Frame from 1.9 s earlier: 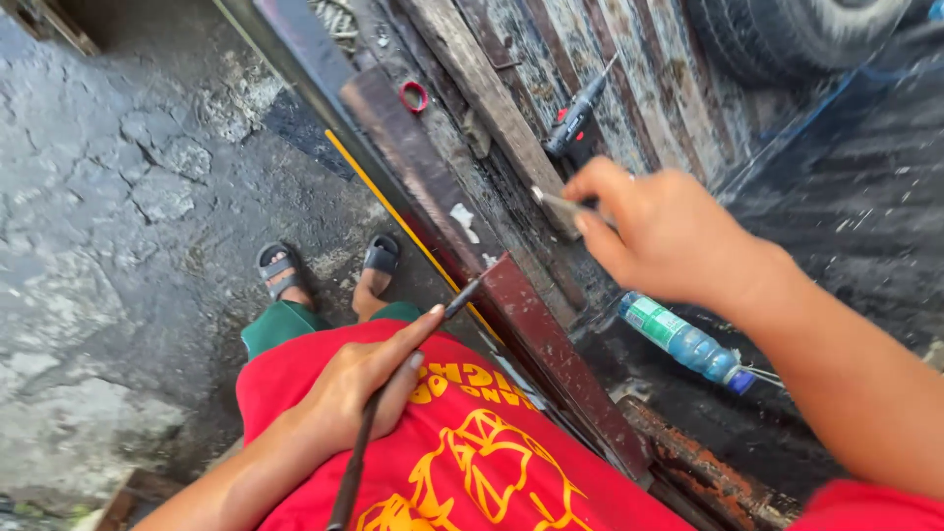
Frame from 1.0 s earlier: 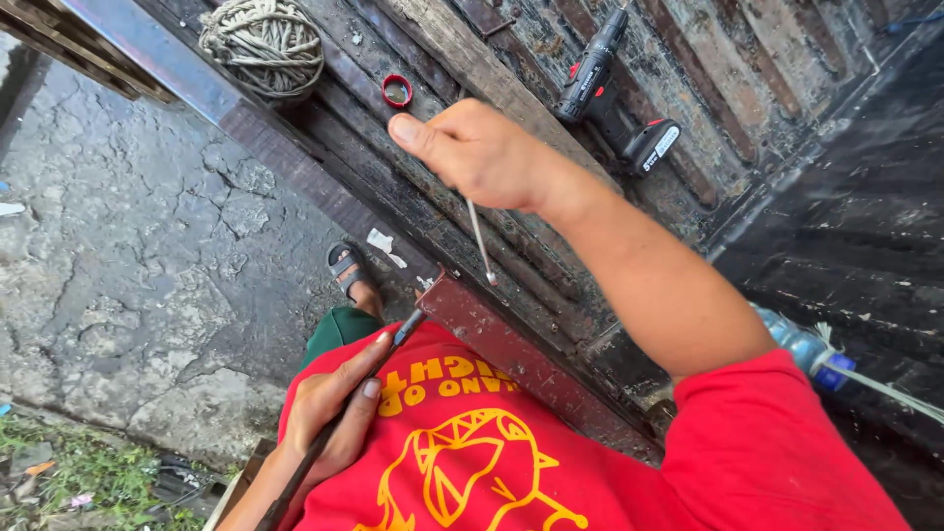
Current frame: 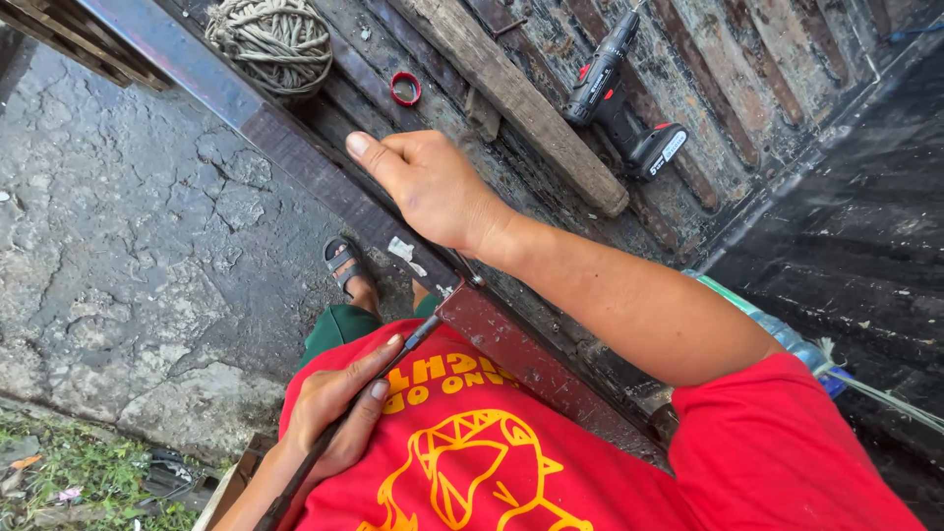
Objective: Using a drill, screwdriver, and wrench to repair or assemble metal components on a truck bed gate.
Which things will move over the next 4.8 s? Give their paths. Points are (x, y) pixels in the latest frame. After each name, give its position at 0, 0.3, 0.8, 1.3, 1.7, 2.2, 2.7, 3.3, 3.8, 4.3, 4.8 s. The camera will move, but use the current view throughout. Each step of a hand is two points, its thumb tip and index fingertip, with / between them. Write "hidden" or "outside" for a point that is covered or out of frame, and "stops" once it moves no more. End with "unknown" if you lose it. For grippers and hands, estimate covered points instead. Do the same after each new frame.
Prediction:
black three-way socket wrench: (338, 420) (336, 420) (345, 427) (359, 436) (314, 445) (320, 427) (329, 397) (357, 379) (391, 354) (352, 362) (318, 363)
small silver combination wrench: (465, 265) (470, 273) hidden hidden hidden (472, 261) (438, 263) hidden hidden hidden (488, 240)
left hand: (381, 382)/(394, 338) (383, 383)/(395, 339) (388, 385)/(399, 340) (388, 415)/(394, 350) (366, 404)/(370, 355) (375, 389)/(387, 349) (366, 370)/(379, 336) (406, 358)/(419, 332) (423, 340)/(432, 320) (400, 351)/(414, 329) (361, 342)/(377, 316)
right hand: (359, 141)/(388, 198) (349, 145)/(392, 199) (350, 150)/(362, 158) (415, 166)/(409, 184) (389, 184)/(378, 191) (390, 190)/(380, 169) (418, 231)/(410, 240) (487, 191)/(471, 177) (546, 174)/(540, 188) (501, 190)/(509, 193) (466, 197)/(478, 206)

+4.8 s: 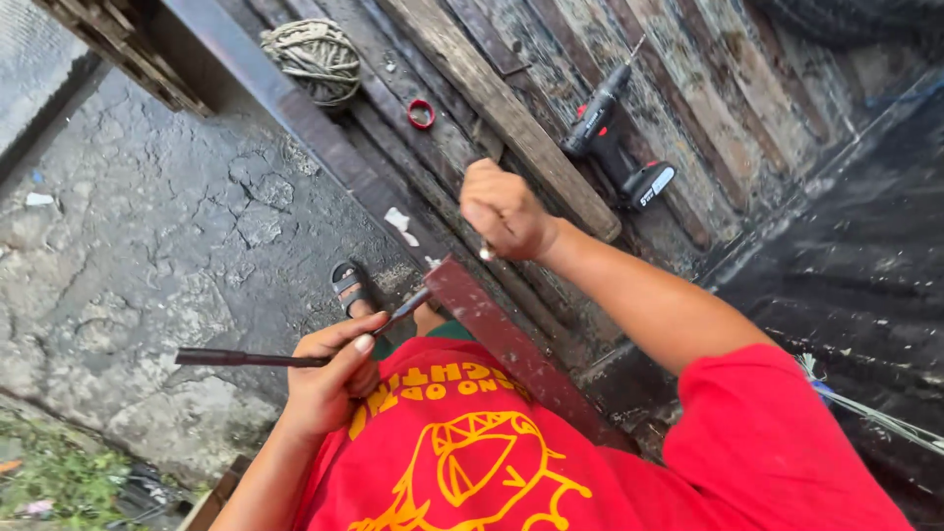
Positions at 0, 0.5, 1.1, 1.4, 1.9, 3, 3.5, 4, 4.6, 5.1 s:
black three-way socket wrench: (322, 361) (331, 357) (335, 359) (331, 358) (343, 356) (335, 353) (305, 364) (265, 367) (285, 331) (287, 335)
small silver combination wrench: (487, 249) (465, 247) (473, 253) (473, 254) (479, 251) (482, 268) (490, 77) (733, 423) (576, 363) (563, 358)
left hand: (364, 345)/(381, 322) (367, 339)/(382, 319) (373, 342)/(390, 322) (370, 342)/(386, 322) (386, 343)/(400, 327) (374, 336)/(394, 318) (349, 355)/(377, 337) (315, 377)/(345, 354) (321, 353)/(356, 332) (326, 358)/(363, 340)
right hand: (468, 209)/(479, 220) (476, 226)/(475, 251) (510, 281)/(479, 243) (508, 292)/(471, 247) (511, 293)/(480, 243) (489, 291)/(486, 245) (511, 124)/(515, 92) (695, 377)/(649, 364) (564, 347)/(619, 352) (578, 354)/(623, 348)

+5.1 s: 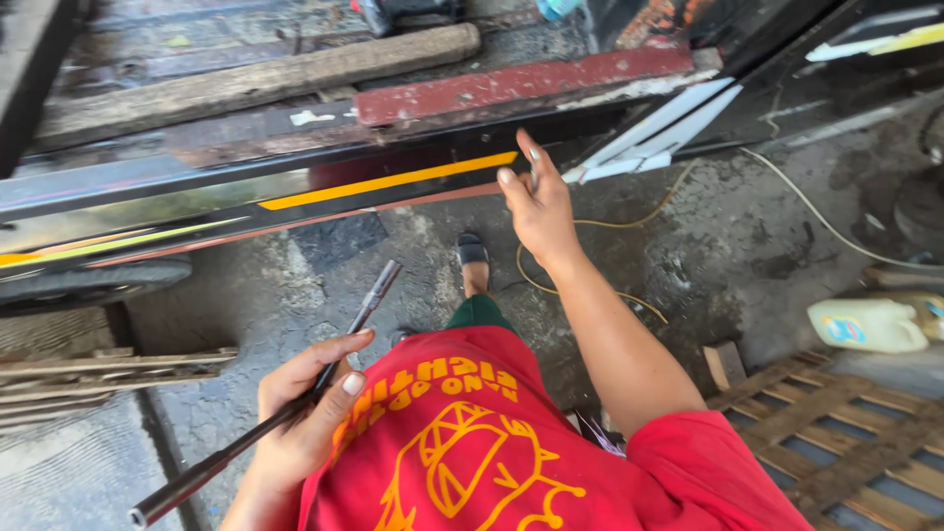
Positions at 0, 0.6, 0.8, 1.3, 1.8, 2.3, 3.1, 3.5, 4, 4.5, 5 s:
black three-way socket wrench: (314, 395) (313, 382) (313, 380) (313, 375) (314, 374) (307, 370) (326, 355) (332, 353) (301, 311) (360, 268) (189, 197)
small silver combination wrench: (510, 191) (505, 204) (492, 214) (479, 227) (464, 241) (588, 121) (597, 109) (591, 111) (523, 120) (623, 119) (495, 25)
left hand: (359, 378)/(364, 341) (359, 368)/(361, 328) (356, 365)/(358, 325) (357, 362)/(359, 323) (356, 362)/(361, 324) (349, 360)/(352, 323) (365, 347)/(370, 310) (371, 349)/(375, 312) (321, 327)/(332, 300) (395, 287)/(389, 247) (190, 230)/(192, 170)
right hand: (504, 175)/(524, 134) (485, 224)/(481, 213) (475, 233)/(470, 220) (467, 245)/(463, 234) (457, 259)/(453, 249) (577, 123)/(587, 99) (599, 118)/(602, 70) (589, 121)/(593, 70) (519, 132)/(513, 79) (573, 151)/(567, 126) (550, 102)/(543, 82)

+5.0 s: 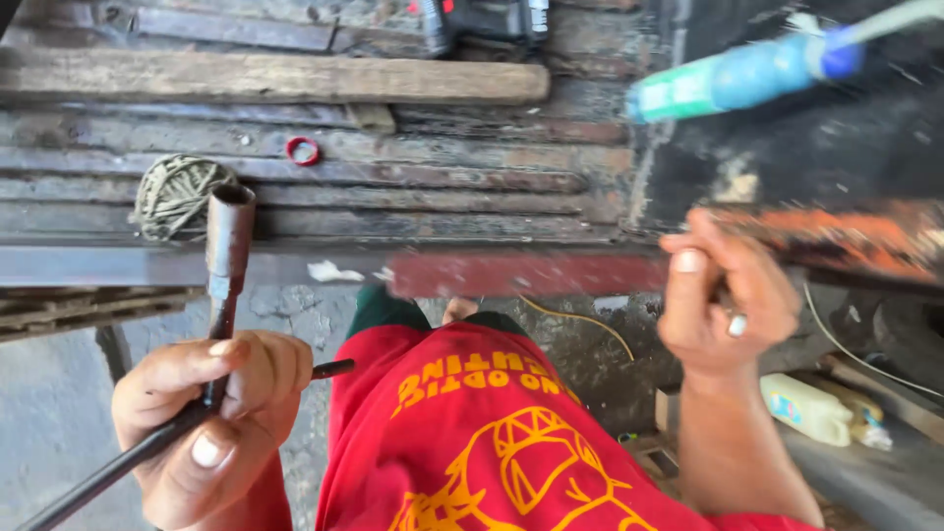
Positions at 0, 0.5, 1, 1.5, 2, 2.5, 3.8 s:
black three-way socket wrench: (207, 406) (74, 243) (62, 180) (96, 196) (70, 198) (55, 253) (341, 96)
small silver combination wrench: (733, 319) (415, 20) (410, 96) (411, 156) (411, 159) (404, 134) (404, 134)
black and red cordless drill: (479, 21) (479, 21) (479, 21) (479, 21) (479, 21) (488, 28) outside
left hand: (208, 459)/(211, 357) (13, 294)/(70, 253) outside/(34, 179) (22, 220)/(56, 183) (15, 215)/(32, 183) (34, 234)/(42, 276) (342, 104)/(349, 97)
right hand: (697, 239)/(701, 213) (519, 103)/(527, 93) (451, 137)/(463, 142) (446, 187)/(457, 190) (449, 188)/(468, 192) (523, 72)/(511, 21) (625, 51)/outside

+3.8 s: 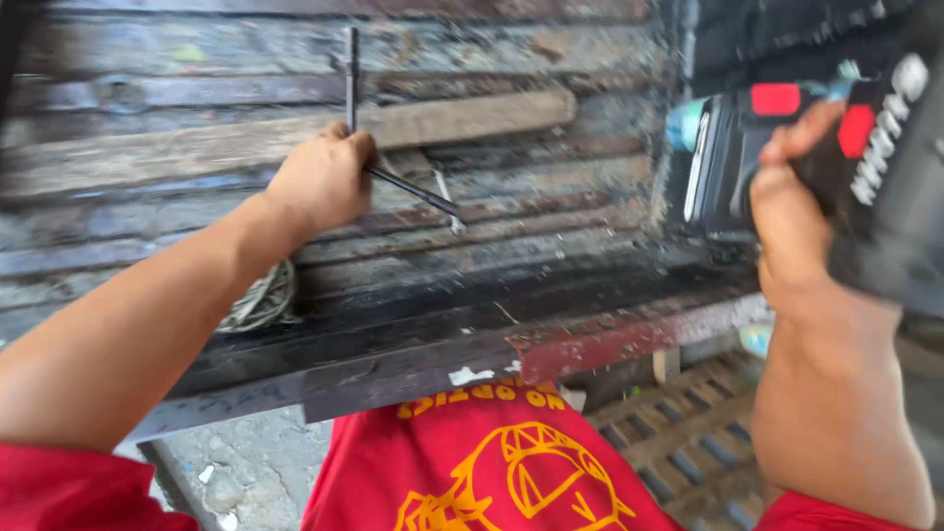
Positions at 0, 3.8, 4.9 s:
black three-way socket wrench: (354, 159) hidden (438, 150)
black and red cordless drill: (819, 170) outside outside
left hand: (358, 169)/(362, 157) outside (792, 226)/(724, 189)

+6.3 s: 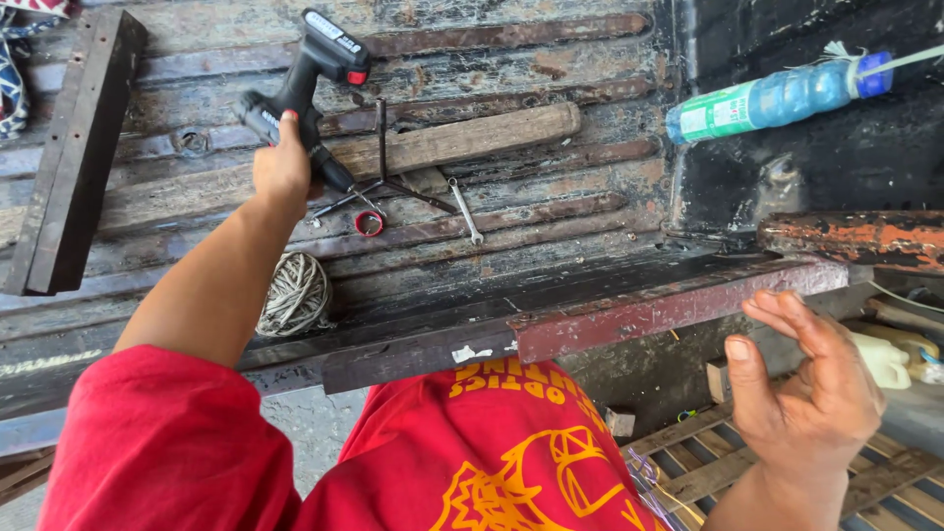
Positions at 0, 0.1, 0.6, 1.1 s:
left hand: (287, 110)/(304, 152) (294, 122)/(307, 170) (283, 131)/(289, 175) (300, 130)/(253, 172)
right hand: (736, 331)/(785, 306) (730, 327)/(783, 298) (730, 328)/(780, 297) (759, 328)/(810, 303)

